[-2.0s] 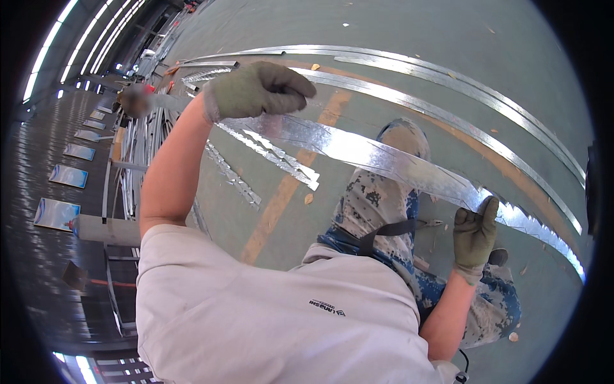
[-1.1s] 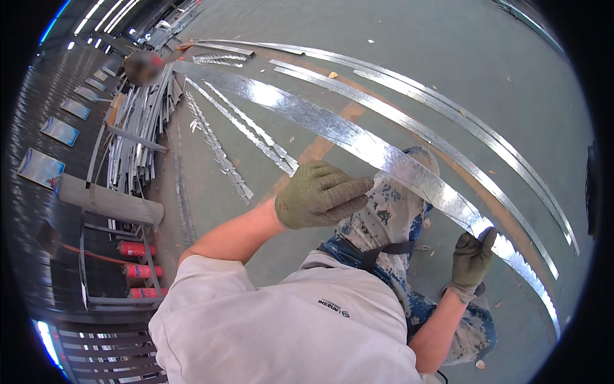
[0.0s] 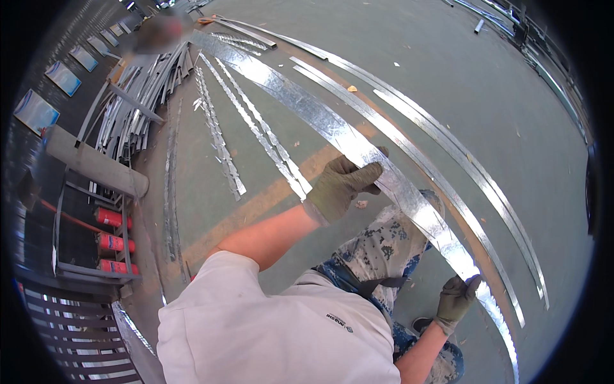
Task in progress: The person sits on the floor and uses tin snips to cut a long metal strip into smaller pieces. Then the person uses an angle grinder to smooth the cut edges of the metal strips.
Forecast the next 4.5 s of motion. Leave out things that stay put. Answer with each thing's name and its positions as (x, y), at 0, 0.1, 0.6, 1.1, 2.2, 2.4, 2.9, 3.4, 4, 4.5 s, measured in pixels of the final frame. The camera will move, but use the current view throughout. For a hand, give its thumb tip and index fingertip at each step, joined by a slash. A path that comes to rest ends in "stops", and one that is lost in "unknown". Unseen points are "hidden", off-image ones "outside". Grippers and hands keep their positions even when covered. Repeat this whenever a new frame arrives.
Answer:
long notched metal strip: (408, 200) (408, 198) (403, 191) (404, 188) (410, 187) (421, 203) (434, 218) (443, 232) (448, 239) (469, 234)
left hand: (374, 169)/(378, 157) (377, 173)/(382, 159) (382, 176)/(386, 166) (384, 178)/(388, 168) (388, 175)/(393, 166) (382, 171)/(388, 158) (373, 161)/(387, 157) (411, 187)/(423, 188) (409, 179)/(421, 181) (412, 104)/(426, 109)
right hand: (477, 284)/(479, 274) (477, 283)/(479, 274) (479, 281)/(478, 274) (478, 279)/(479, 271) (482, 279)/(480, 274) (482, 281)/(477, 281) (482, 281)/(483, 272) (479, 278)/(479, 269) (476, 275)/(474, 267) (499, 322)/(486, 320)

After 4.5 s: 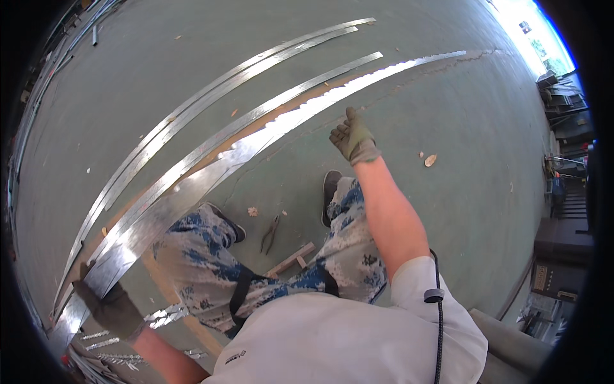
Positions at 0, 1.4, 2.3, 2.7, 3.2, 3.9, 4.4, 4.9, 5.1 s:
long notched metal strip: (206, 180) (68, 68) (28, 111) (31, 90) hidden hidden hidden hidden hidden
left hand: (80, 291)/(80, 268) (33, 221)/(35, 208) (34, 248)/(36, 242) (21, 221)/(22, 217) (12, 191)/(13, 185) unknown

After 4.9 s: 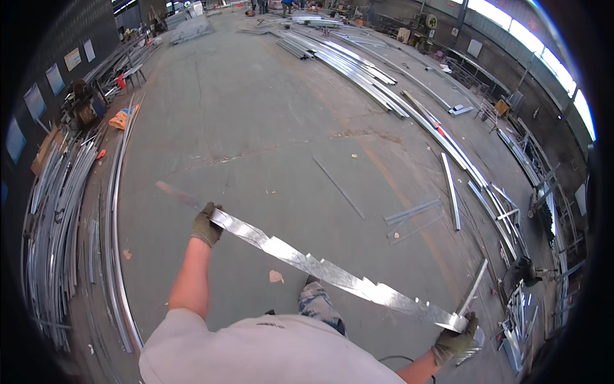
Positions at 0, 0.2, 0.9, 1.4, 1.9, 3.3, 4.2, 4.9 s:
long notched metal strip: (312, 266) (316, 214) (313, 118) (321, 86) (325, 71) (324, 33) (338, 27) (350, 28)
left hand: (211, 203)/(217, 205) (210, 178)/(214, 179) (250, 103)/(254, 105) (241, 75)/(244, 79) (255, 50)/(257, 54) (293, 33)/(295, 35) (311, 25)/(312, 27) (309, 28)/(310, 30)
right hand: (478, 320)/(476, 314) (471, 267)/(468, 262) (447, 164)/(445, 163) (394, 94)/(393, 95) (366, 65)/(369, 67) (377, 35)/(379, 37) (379, 32)/(381, 34) (368, 16)/(369, 17)

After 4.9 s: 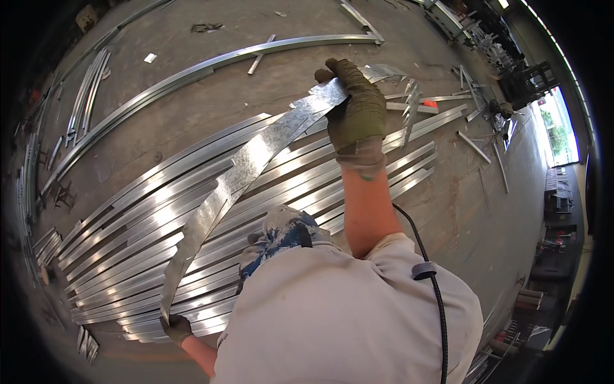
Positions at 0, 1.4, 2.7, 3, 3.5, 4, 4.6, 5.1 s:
long notched metal strip: (230, 187) (37, 124) (37, 138) (32, 147) (33, 154) (32, 143) (38, 157) (55, 160)
left hand: (156, 318)/(160, 313) (84, 198)/(88, 194) (36, 196)/(39, 194) (27, 191)/(30, 187) (21, 185)/(24, 183) (25, 164)/(29, 163) (42, 170)/(45, 169) (56, 176)/(58, 173)
right hand: (341, 66)/(331, 64) outside (109, 45)/(108, 48) (104, 57)/(102, 60) (101, 95)/(103, 98) (84, 100)/(86, 103) (61, 143)/(62, 145) (59, 185)/(62, 188)

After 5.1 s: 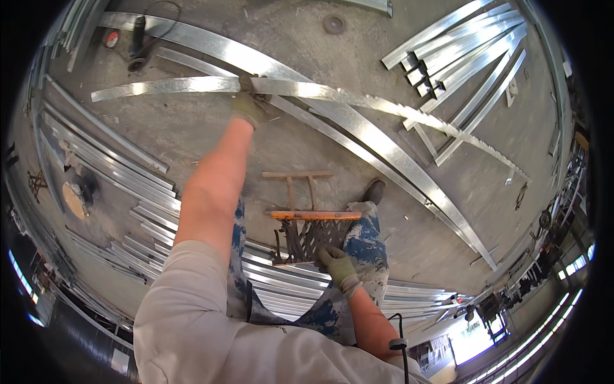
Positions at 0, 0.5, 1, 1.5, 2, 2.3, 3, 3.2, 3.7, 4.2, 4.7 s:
long notched metal strip: (312, 91) (326, 95) (251, 116) stops
angle grinder: (138, 40) (138, 40) (138, 40) (138, 40) (138, 40) (138, 40) (138, 40) (138, 40) (141, 42) (143, 59) (103, 77)
abrasive flap disc: (136, 65) (136, 65) (136, 65) (136, 65) (136, 65) (136, 65) (136, 65) (136, 65) (136, 65) (132, 72) (114, 48)
folding stool with orange frame and dark webbing: (312, 230) (310, 236) (315, 233) (293, 211) stops
left hand: (242, 77)/(254, 76) (276, 84)/(286, 93) (273, 162)/(275, 167) (195, 188)/(199, 184) (140, 250)/(143, 249) (133, 252)/(139, 247) (37, 180)/(49, 169) (44, 158)/(56, 149) (87, 103)/(97, 99) (105, 87)/(117, 88) (104, 74)/(117, 74)
right hand: (318, 250)/(317, 250) (325, 251)/(322, 253) (335, 244)/(332, 246) (331, 207)/(333, 205) (443, 98)/(422, 94) (432, 130)/(434, 139) outside (142, 58)/(172, 41) (150, 38)/(155, 21) (142, 71)/(160, 61) (97, 114)/(96, 86)

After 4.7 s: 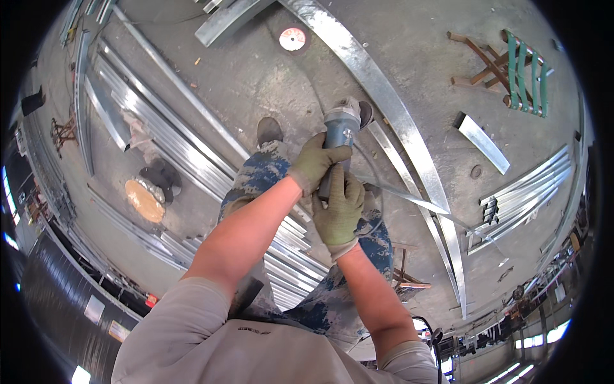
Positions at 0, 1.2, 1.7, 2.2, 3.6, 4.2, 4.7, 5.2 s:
angle grinder: (339, 144) (273, 139) (252, 104) (256, 124) (287, 171) (286, 174) (289, 164) (281, 144)
abrasive flap disc: (365, 114) (283, 114) (261, 68) (270, 89) (317, 112) (321, 110) (331, 107) (354, 58)
left hand: (349, 150)/(343, 139) (283, 124)/(278, 109) (258, 88)/(240, 80) (261, 110)/(250, 98) (287, 158)/(307, 117) (290, 159)/(306, 113) (307, 150)/(303, 107) (290, 128)/(285, 103)
right hand: (320, 191)/(342, 165) (250, 149)/(265, 156) (237, 130)/(267, 127) (228, 145)/(251, 153) (311, 106)/(318, 69) (321, 108)/(315, 72) (335, 97)/(327, 80) (356, 59)/(357, 54)

